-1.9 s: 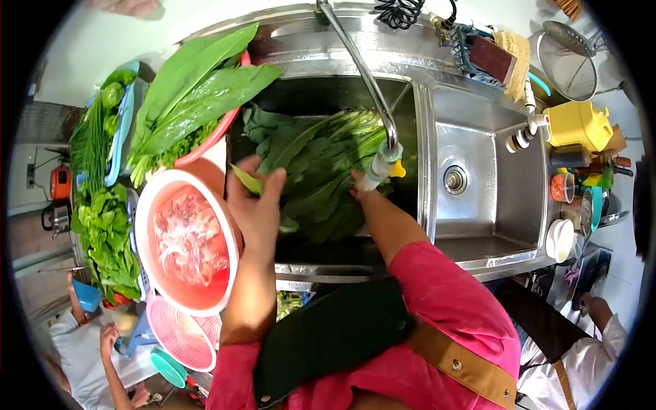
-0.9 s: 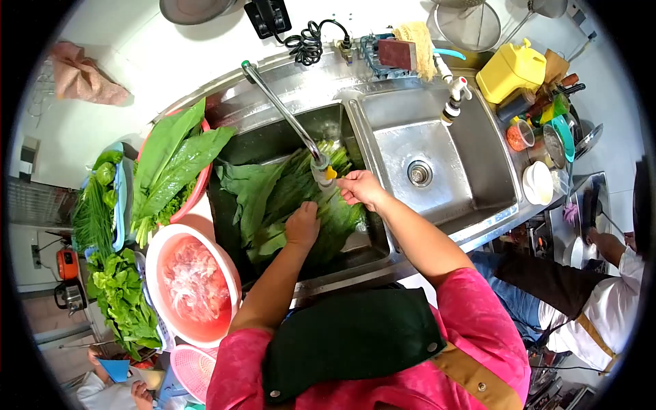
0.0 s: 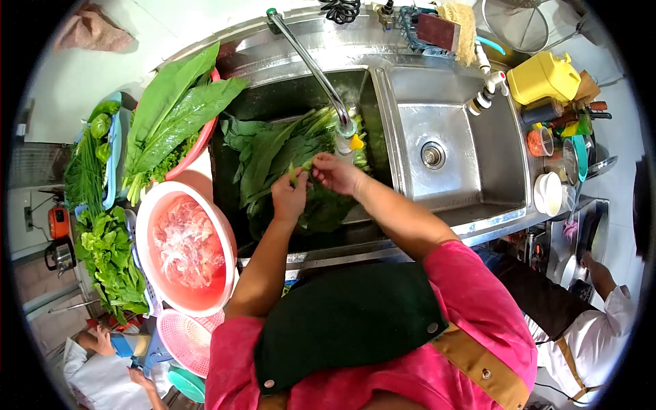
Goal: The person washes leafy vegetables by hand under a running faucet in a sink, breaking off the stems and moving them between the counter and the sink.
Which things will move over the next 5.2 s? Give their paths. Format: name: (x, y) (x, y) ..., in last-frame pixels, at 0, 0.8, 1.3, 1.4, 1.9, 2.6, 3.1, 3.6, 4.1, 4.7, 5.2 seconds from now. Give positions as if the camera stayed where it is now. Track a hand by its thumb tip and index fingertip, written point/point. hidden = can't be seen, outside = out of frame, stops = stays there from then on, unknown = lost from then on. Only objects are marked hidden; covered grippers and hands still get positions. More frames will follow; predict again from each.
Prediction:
bunch of long leafy greens: (305, 195) (299, 197) (289, 189) (273, 185) (262, 208) (323, 197) (327, 198) (314, 201) (247, 180) (280, 194) (324, 203)
left hand: (306, 176)/(305, 171) (297, 165)/(300, 164) (258, 165)/(261, 166) (243, 161)/(246, 160) (260, 185)/(238, 173) (337, 173)/(333, 166) (337, 179)/(334, 167) (312, 183)/(309, 175) (224, 176)/(219, 167) (286, 164)/(279, 156) (340, 183)/(334, 173)
right hand: (314, 160)/(315, 163) (306, 164)/(309, 162) (338, 202)/(343, 200) (349, 200)/(355, 198) (334, 159)/(339, 151) (338, 192)/(340, 192) (350, 158)/(353, 160) (322, 162)/(323, 162) (338, 197)/(338, 198) (330, 160)/(329, 159) (339, 177)/(339, 171)

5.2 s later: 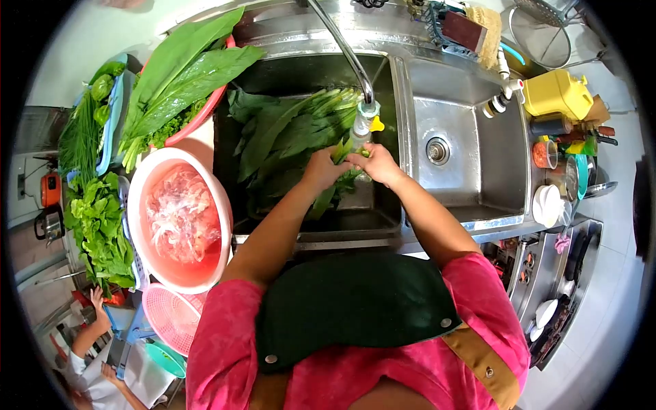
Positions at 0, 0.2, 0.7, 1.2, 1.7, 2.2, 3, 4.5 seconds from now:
bunch of long leafy greens: (330, 184) (332, 186) (276, 166) (277, 187) (339, 185) (326, 187) (320, 185) (338, 176)
left hand: (349, 166)/(343, 155) (343, 172)/(336, 161) (250, 149)/(252, 145) (280, 170)/(273, 164) (346, 171)/(339, 160) (332, 180)/(328, 172) (295, 147)/(300, 145) (343, 168)/(338, 154)
right hand: (349, 160)/(348, 154) (352, 160)/(353, 164) (344, 162)/(354, 160) (337, 134)/(343, 130) (358, 165)/(360, 159) (340, 162)/(339, 163) (315, 150)/(313, 147) (351, 155)/(350, 143)

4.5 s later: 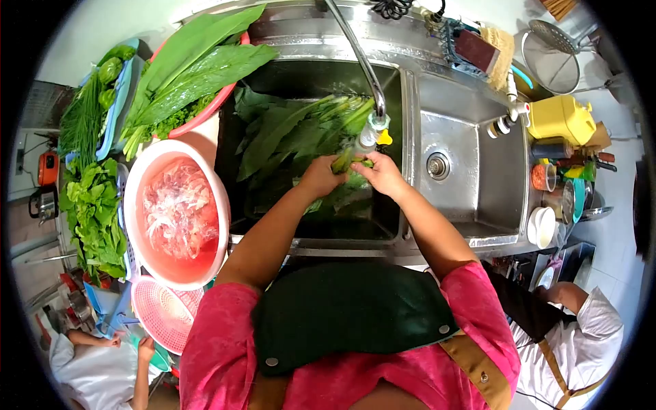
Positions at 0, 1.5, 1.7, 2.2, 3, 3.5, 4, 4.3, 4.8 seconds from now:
bunch of long leafy greens: (340, 184) (291, 176) (315, 179) (350, 190) (248, 184) (298, 177) (347, 185) (355, 198) (340, 205)
left hand: (346, 177)/(342, 162) (297, 148)/(291, 140) (328, 150)/(322, 144) (362, 184)/(352, 172) (251, 190)/(231, 182) (307, 153)/(300, 143) (353, 177)/(349, 164) (354, 179)/(352, 171) (334, 191)/(334, 185)
right hand: (356, 164)/(355, 152) (341, 165)/(340, 156) (348, 181)/(345, 168) (366, 165)/(363, 167) (337, 135)/(342, 132) (343, 164)/(342, 152) (359, 169)/(365, 162) (363, 165)/(358, 171) (336, 178)/(333, 180)

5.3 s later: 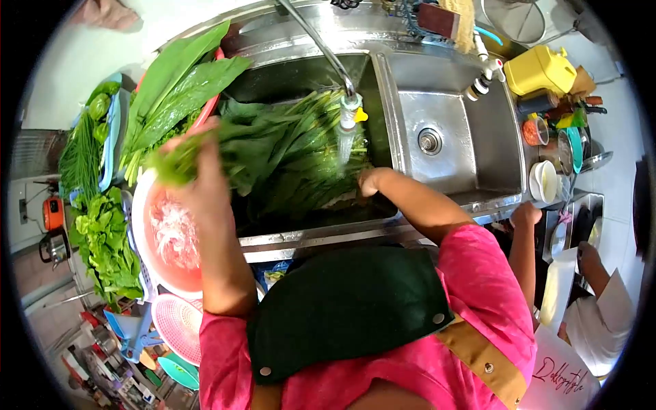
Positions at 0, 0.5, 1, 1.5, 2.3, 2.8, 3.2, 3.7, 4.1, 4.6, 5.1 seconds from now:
bunch of long leafy greens: (231, 152) (330, 146) (347, 155) (397, 104) (344, 152) (213, 100) (196, 104) (187, 118) stops
bunch of long leafy greens: hidden hidden hidden hidden hidden hidden hidden hidden (333, 125) (347, 154) (332, 166)
left hand: (217, 134)/(202, 130) (308, 114)/(331, 114) (340, 140)/(330, 127) (327, 186)/(321, 177) (347, 155)/(336, 141) (143, 79)/(144, 76) (154, 85)/(141, 101) (147, 85)/(114, 93) (294, 161)/(292, 148) (345, 156)/(342, 152) (316, 162)/(311, 161)
right hand: (363, 182)/(358, 173) (332, 134)/(333, 128) (339, 116)/(337, 113) (433, 47)/(431, 51) (321, 105)/(318, 110) (327, 145)/(329, 141) (350, 145)/(348, 149) (338, 127)/(334, 130) (341, 111)/(338, 112) (347, 144)/(347, 144) (345, 153)/(359, 149)

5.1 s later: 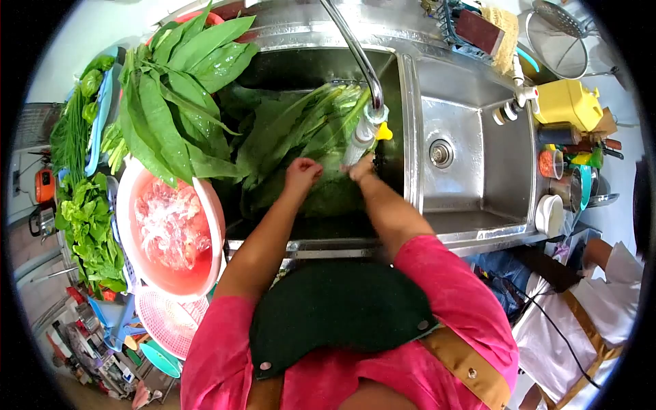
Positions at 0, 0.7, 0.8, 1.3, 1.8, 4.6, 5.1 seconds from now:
bunch of long leafy greens: (336, 169) (331, 168) (331, 173) (315, 158) (306, 168) hidden (281, 216)
left hand: (320, 165)/(315, 164) (320, 167)/(315, 164) (321, 164)/(315, 158) (320, 153)/(324, 144) (332, 163)/(332, 153) unknown
right hand: (352, 155)/(367, 152) (350, 161)/(356, 159) (347, 163)/(351, 160) (344, 136)/(351, 138) (337, 144)/(348, 153) unknown

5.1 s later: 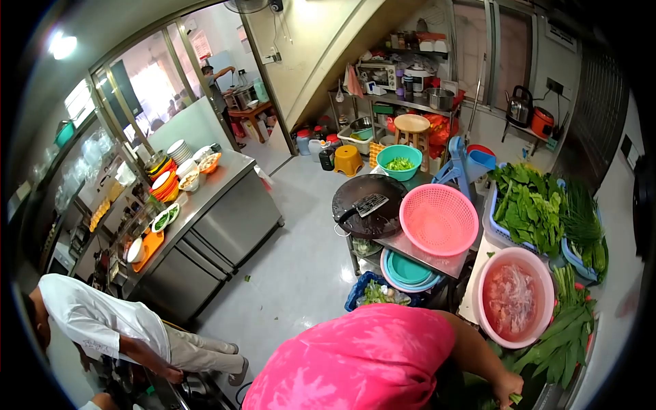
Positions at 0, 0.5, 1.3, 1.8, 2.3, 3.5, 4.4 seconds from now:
bunch of long leafy greens: (492, 389) (499, 400) (562, 368) (524, 395) outside outside (548, 390)
left hand: outside/(504, 404) (513, 403)/(513, 402) (589, 329)/(585, 331) (536, 390)/(545, 385) outside outside (599, 344)/(598, 344)
right hand: outside/(501, 408) outside/(514, 409) outside outside outside outside outside

